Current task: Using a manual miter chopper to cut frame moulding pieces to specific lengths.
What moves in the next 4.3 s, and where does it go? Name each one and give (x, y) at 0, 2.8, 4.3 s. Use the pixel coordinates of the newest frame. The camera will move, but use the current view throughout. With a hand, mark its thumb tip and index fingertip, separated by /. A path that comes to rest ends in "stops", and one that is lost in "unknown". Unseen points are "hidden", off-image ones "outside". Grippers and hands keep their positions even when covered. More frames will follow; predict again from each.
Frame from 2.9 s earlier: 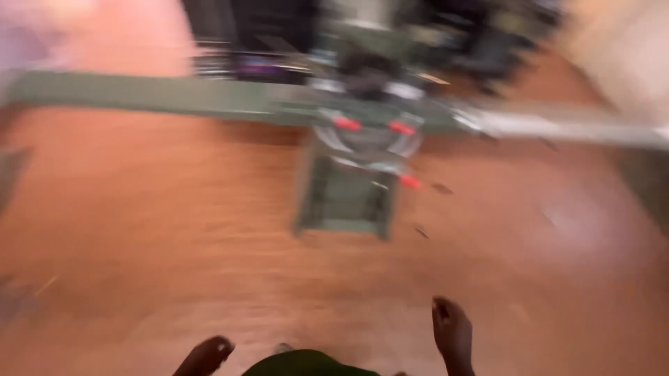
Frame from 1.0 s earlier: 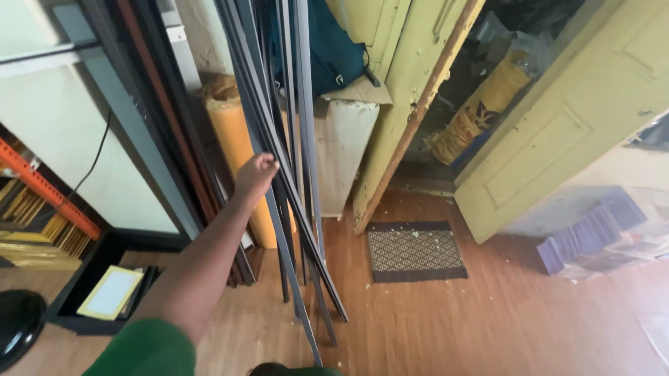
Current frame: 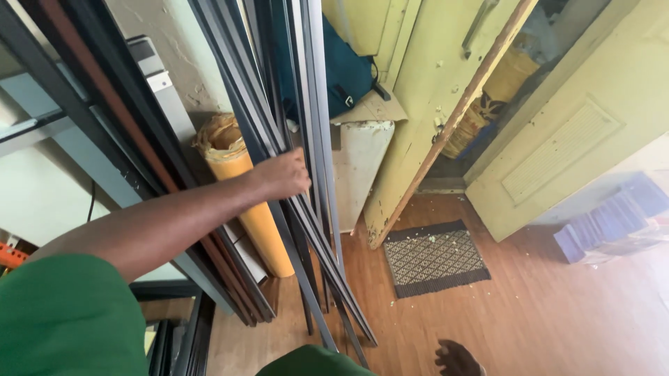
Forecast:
long grey moulding strip: (311, 167) outside outside
left hand: (292, 180)/(290, 182) (490, 299)/(498, 297) (521, 355)/(524, 351)
right hand: (444, 349)/(442, 342) outside outside

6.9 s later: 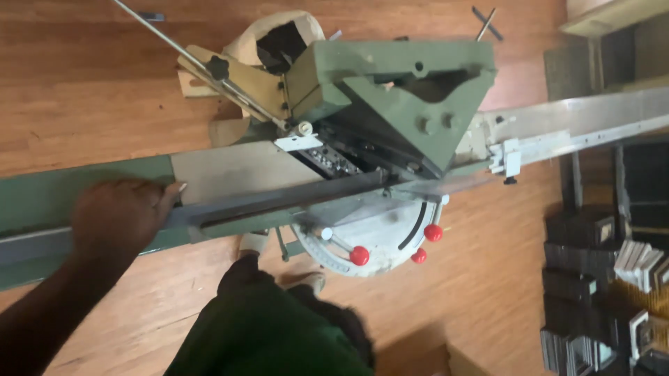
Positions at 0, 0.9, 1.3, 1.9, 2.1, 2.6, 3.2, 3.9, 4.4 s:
long grey moulding strip: (199, 214) (224, 217) (218, 249) (210, 215) (209, 216) (208, 219) (204, 217) (208, 219) (208, 213)
chopper feed lever with red knob: (419, 255) (427, 262) (433, 273) (434, 243) (434, 244) (418, 262) (425, 250) (433, 246) (428, 251)
left hand: (179, 195)/(148, 209) (186, 200)/(163, 209) (189, 224)/(167, 233) (192, 187)/(170, 209) (193, 188)/(170, 209) (185, 192)/(163, 218) (183, 192)/(161, 216) (188, 192)/(167, 211) (184, 187)/(160, 210)
right hand: (450, 374)/(459, 350) (406, 243)/(414, 231) (415, 228)/(420, 227) (413, 234)/(414, 234) (413, 235)/(417, 234) (397, 249)/(398, 248) (403, 237)/(408, 236) stops

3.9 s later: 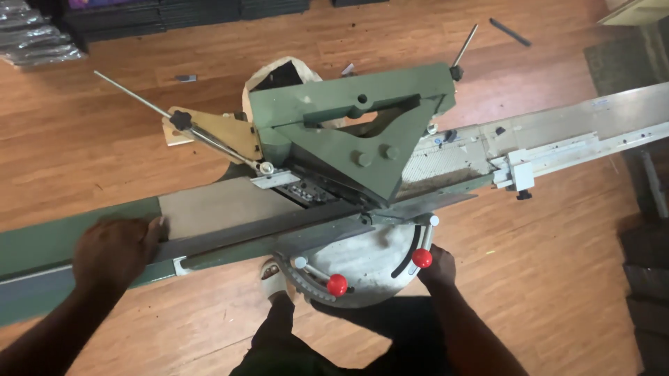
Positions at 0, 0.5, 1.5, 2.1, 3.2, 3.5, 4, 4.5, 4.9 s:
long grey moulding strip: (183, 248) (185, 241) (183, 238) (189, 227) (204, 227) (247, 216) (271, 210) (289, 207) (296, 204)
chopper feed lever with red knob: (437, 266) (431, 271) (445, 240) (411, 292) stops
left hand: (159, 222)/(143, 242) (157, 217)/(137, 241) (155, 214)/(138, 237) (168, 208)/(152, 218) (245, 219)/(252, 207) (310, 201)/(311, 200) (267, 206)/(268, 206) (283, 216)/(306, 198) (296, 199)/(294, 200)
right hand: (416, 254)/(419, 251) (412, 256)/(417, 255) (421, 235)/(426, 232) (392, 270)/(400, 274) stops

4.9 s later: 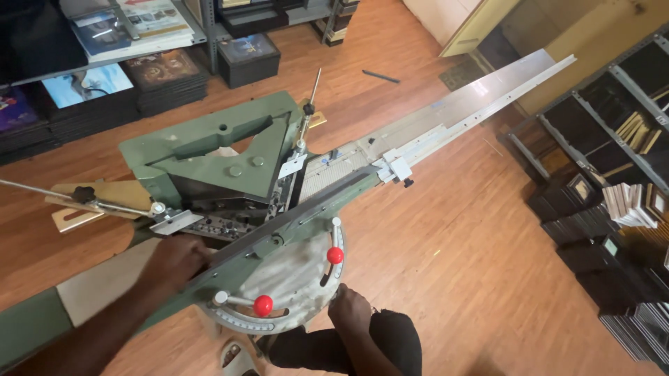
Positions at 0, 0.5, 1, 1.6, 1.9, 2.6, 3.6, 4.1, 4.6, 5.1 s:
long grey moulding strip: (209, 263) (195, 270) (157, 286) (152, 290) (152, 289) (143, 292) (134, 299) (127, 298) (129, 306) (60, 341)
chopper feed lever with red knob: (348, 308) (348, 305) (352, 301) (358, 281) (358, 282) (360, 267) (363, 266) (358, 273) (364, 245) (364, 246)
left hand: (207, 258)/(207, 260) (184, 243)/(196, 249) (181, 265)/(177, 267) (173, 269)/(168, 273) (177, 265)/(170, 269) (173, 267)/(166, 271) (175, 265)/(169, 269) (173, 258)/(169, 261) (169, 273)/(164, 273) (174, 265)/(169, 270)
right hand: (333, 295)/(339, 295) (334, 292)/(336, 294) (331, 287)/(335, 284) (330, 273)/(342, 273) (333, 272)/(341, 272) (337, 265)/(344, 264) (336, 262)/(344, 259) (335, 265)/(341, 262) (342, 245)/(347, 242) (342, 246)/(347, 243)

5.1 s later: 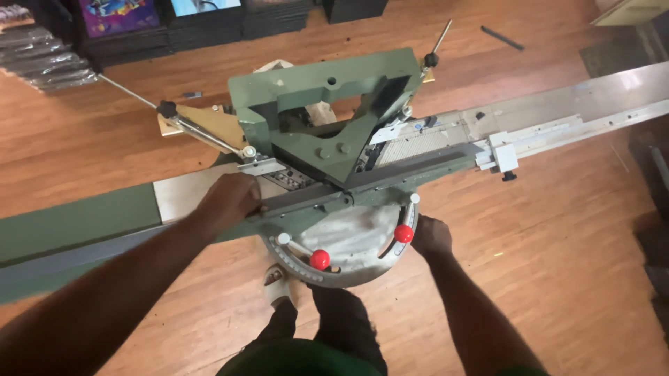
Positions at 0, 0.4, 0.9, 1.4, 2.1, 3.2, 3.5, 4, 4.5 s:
long grey moulding strip: (167, 232) (199, 232) (220, 206) (217, 205) (196, 227) (209, 221) (220, 226) (253, 219) (253, 219)
short mitred grey moulding piece: (413, 168) (413, 168) (412, 150) (467, 133) (359, 279) (354, 283) stops
chopper feed lever with red knob: (431, 236) (409, 288) (408, 277) (408, 277) (408, 277) (408, 277) (403, 293) (400, 287) (392, 286)
left hand: (260, 198)/(255, 201) (281, 214)/(263, 207) (249, 201)/(251, 195) (250, 194)/(251, 191) (259, 215)/(252, 210) (198, 230)/(209, 215) (213, 228)/(224, 220) (284, 208)/(301, 202) (235, 222)/(233, 219)
right hand: (410, 229)/(416, 228) (395, 276)/(402, 272) (444, 136)/(434, 122) (466, 132)/(461, 125) (378, 268)/(380, 271) (390, 285)/(394, 278) (401, 308)/(402, 301) (400, 289)/(409, 282) (375, 286)/(392, 280)

